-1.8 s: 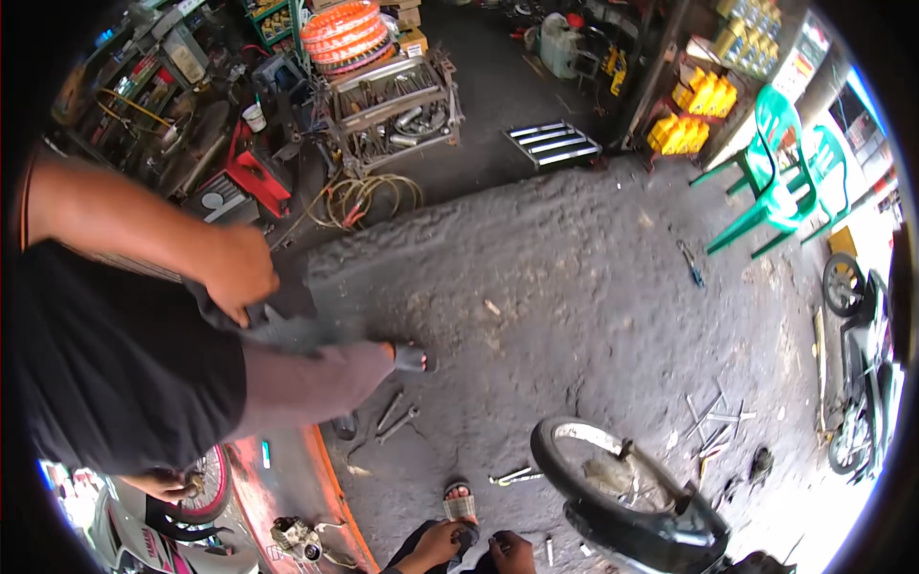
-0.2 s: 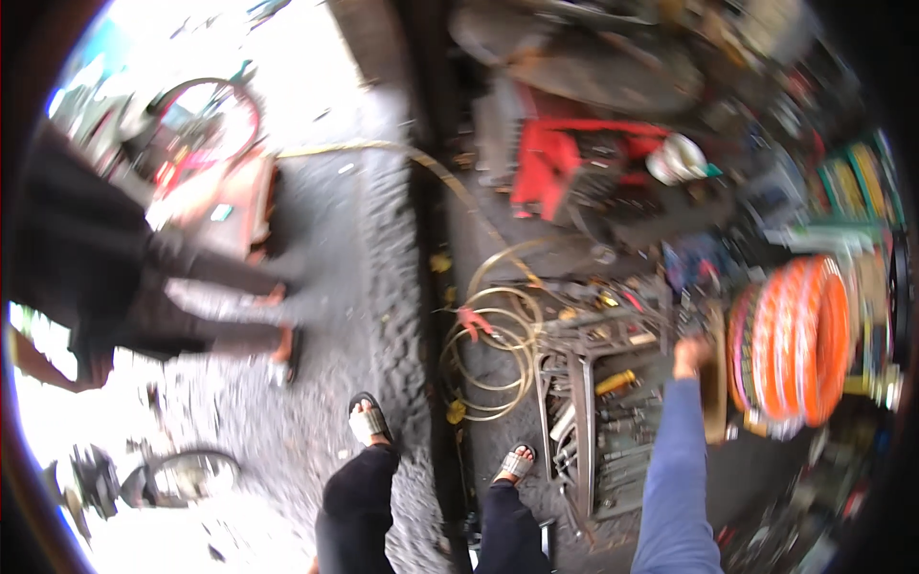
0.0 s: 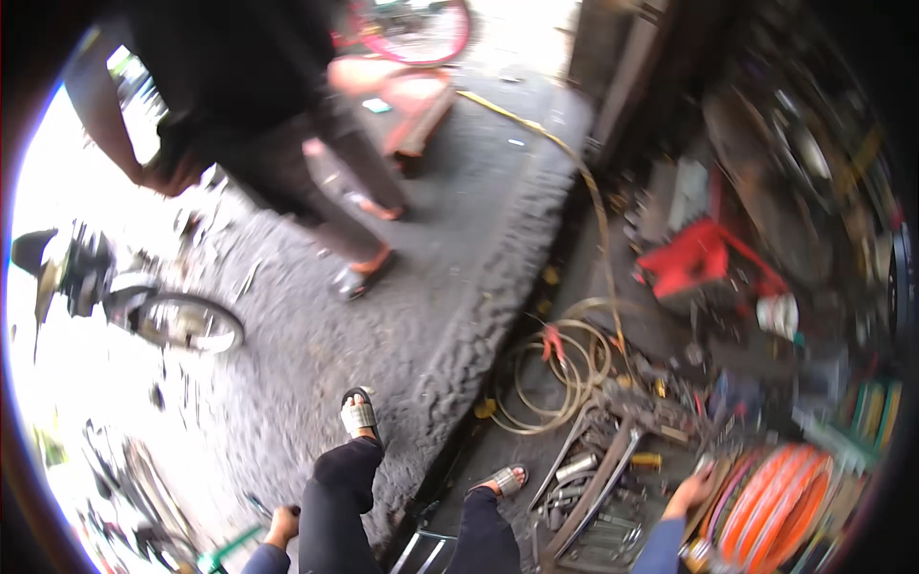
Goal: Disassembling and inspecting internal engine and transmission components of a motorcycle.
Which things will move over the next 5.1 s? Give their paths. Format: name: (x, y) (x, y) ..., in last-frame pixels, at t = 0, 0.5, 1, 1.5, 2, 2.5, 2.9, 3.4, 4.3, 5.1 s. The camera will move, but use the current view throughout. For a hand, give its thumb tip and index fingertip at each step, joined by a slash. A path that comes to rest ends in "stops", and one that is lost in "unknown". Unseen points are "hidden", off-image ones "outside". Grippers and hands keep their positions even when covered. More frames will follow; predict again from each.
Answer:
thin L-shaped metal hex key: (704, 466) (329, 428) (155, 307) (136, 207) (133, 169) (131, 256) (131, 264) (132, 268) stops
left hand: (293, 512)/(289, 511) (269, 488)/(271, 491) (148, 326)/(146, 314) (135, 207)/(139, 206) (126, 224)/(132, 224) (141, 254)/(146, 253) (143, 270)/(144, 269) (138, 273)/(140, 272) stops
right hand: (700, 458)/(697, 457) (330, 416)/(331, 427) (151, 312)/(153, 315) (133, 204)/(139, 207) (134, 158)/(141, 155) (134, 247)/(135, 245) (133, 256)/(136, 252) (134, 261)/(135, 261) (134, 267)/(140, 268) (135, 270)/(140, 270)

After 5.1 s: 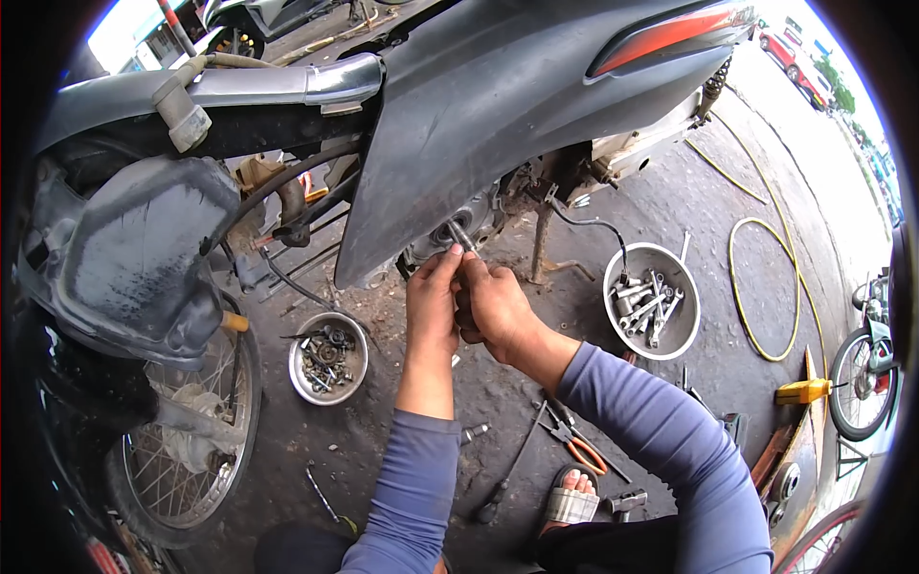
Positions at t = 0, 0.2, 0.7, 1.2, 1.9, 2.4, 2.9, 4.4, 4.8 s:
thin L-shaped metal hex key: (461, 244) (460, 244) (464, 243) (477, 239) (415, 282) (412, 257) (351, 271) (393, 278) (396, 270)
left hand: (455, 249)/(464, 253) (453, 247)/(459, 250) (459, 246)/(467, 248) (462, 265)/(470, 272) (398, 268)/(397, 257) (411, 263)/(409, 248) (331, 286)/(333, 280) (393, 338)/(366, 312) (384, 333)/(369, 304)
right hand: (472, 251)/(458, 281) (470, 251)/(457, 281) (475, 248)/(459, 281) (498, 236)/(515, 250) (426, 290)/(426, 314) (414, 283)/(403, 278) (385, 256)/(370, 262) (408, 278)/(395, 289) (401, 277)/(389, 286)

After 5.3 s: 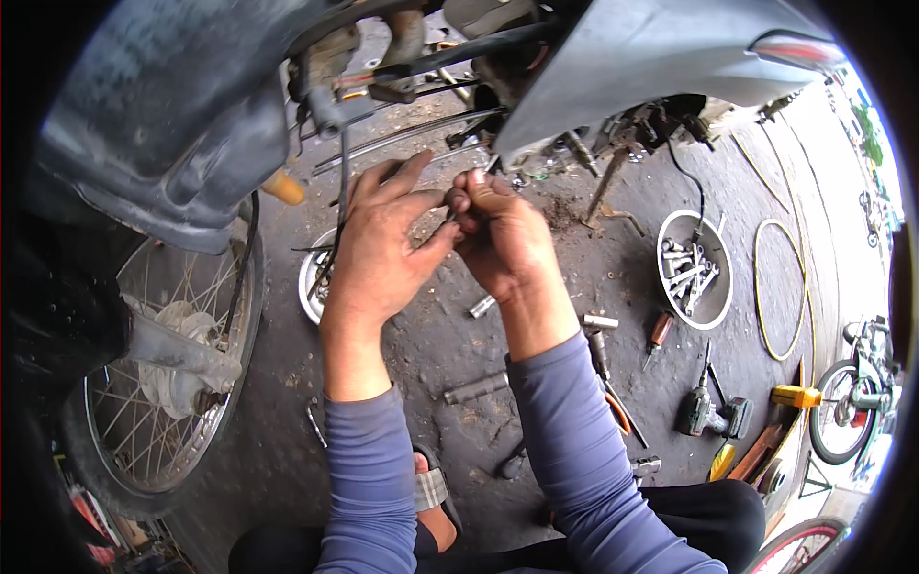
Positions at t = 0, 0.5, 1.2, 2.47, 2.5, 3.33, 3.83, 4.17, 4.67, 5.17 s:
thin L-shaped metal hex key: (480, 178) (469, 217) (454, 195) hidden hidden (439, 557) hidden hidden hidden hidden
left hand: (452, 232)/(445, 197) (455, 237)/(441, 199) (432, 224)/(434, 195) (434, 279)/(425, 254) (433, 308)/(428, 284) outside unknown
right hand: (480, 169)/(466, 180) (481, 175)/(463, 188) (463, 174)/(449, 181) (498, 261)/(505, 264) (510, 286)/(518, 286) (453, 567)/(466, 558) unknown

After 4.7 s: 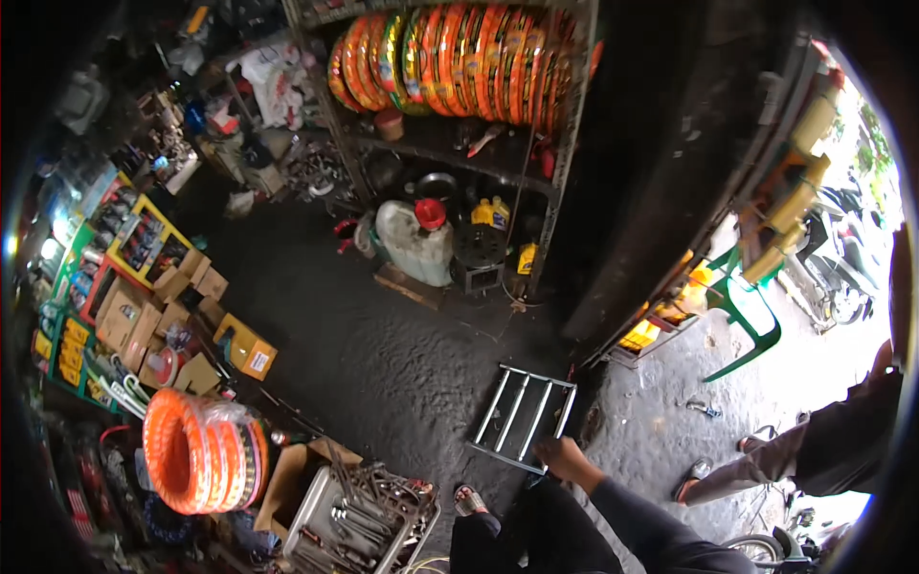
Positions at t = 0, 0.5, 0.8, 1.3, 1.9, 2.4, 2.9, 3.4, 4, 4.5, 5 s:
thin L-shaped metal hex key: hidden hidden hidden hidden hidden hidden hidden hidden outside outside (777, 571)
green plastic oil scoop with handle: hidden hidden hidden (495, 236) (632, 524) outside outside (760, 570) (764, 566) stops
left hand: (485, 478)/(481, 473) (503, 346)/(503, 347) (492, 376)/(492, 379) (401, 479)/(405, 484) (468, 385)/(461, 389) outside unknown
right hand: (532, 449)/(534, 449) (520, 230)/(524, 228) (525, 247)/(530, 241) (481, 258)/(482, 258) (585, 555)/(603, 544) outside outside outside outside outside (772, 569)/(770, 571)

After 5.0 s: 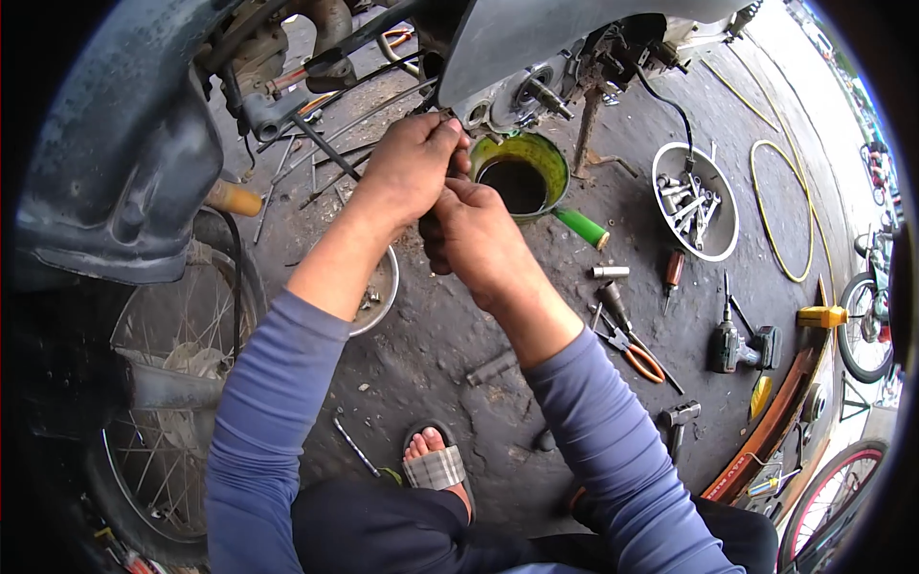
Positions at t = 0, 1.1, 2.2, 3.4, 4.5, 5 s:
thin L-shaped metal hex key: (448, 161) hidden (470, 332) (458, 328) stops
round metal engine cover plate: (526, 93) (526, 93) (534, 87) (528, 104) (655, 206) (724, 318)
left hand: (465, 128)/(464, 151) (425, 138)/(413, 149) (455, 334)/(452, 327) (499, 120)/(482, 108) (558, 266)/(561, 268) (695, 317)/(698, 298)
right hand: (428, 185)/(419, 204) (405, 179)/(405, 194) (546, 80)/(545, 93) (585, 82)/(578, 71) (697, 220)/(712, 201) (753, 337)/(772, 330)

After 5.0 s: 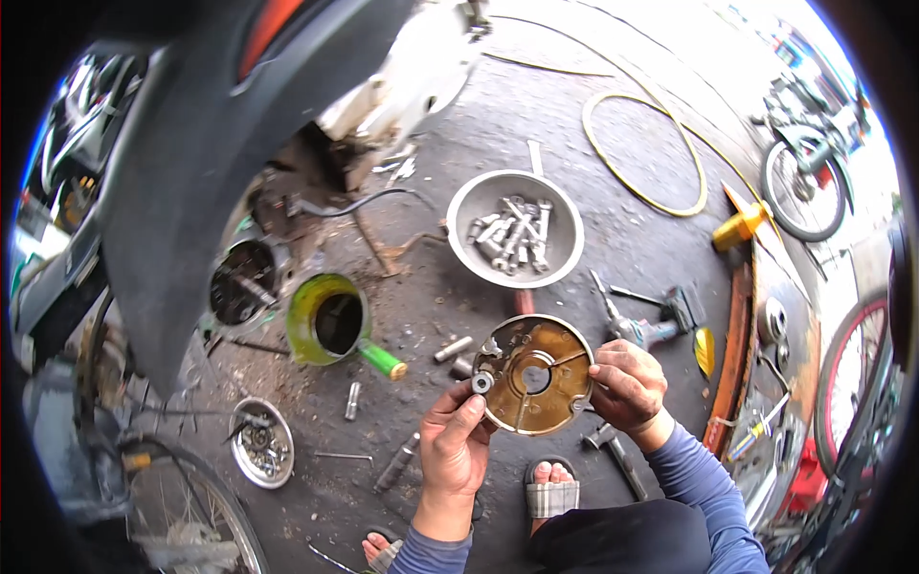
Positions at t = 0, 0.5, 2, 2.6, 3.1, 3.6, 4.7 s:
round metal engine cover plate: (534, 375) (671, 437) hidden hidden hidden hidden hidden
left hand: (478, 403)/(482, 378) (657, 431)/(662, 419) (511, 517)/(502, 507) (285, 355)/(274, 349) (250, 383)/(239, 375) (274, 320)/(254, 298) (251, 359)/(241, 344)
right hand: (587, 371)/(597, 362) (716, 471)/(702, 453) (684, 408)/(692, 376) (329, 292)/(329, 283) (274, 311)/(252, 290) (287, 278)/(263, 263) (287, 259)/(259, 259)

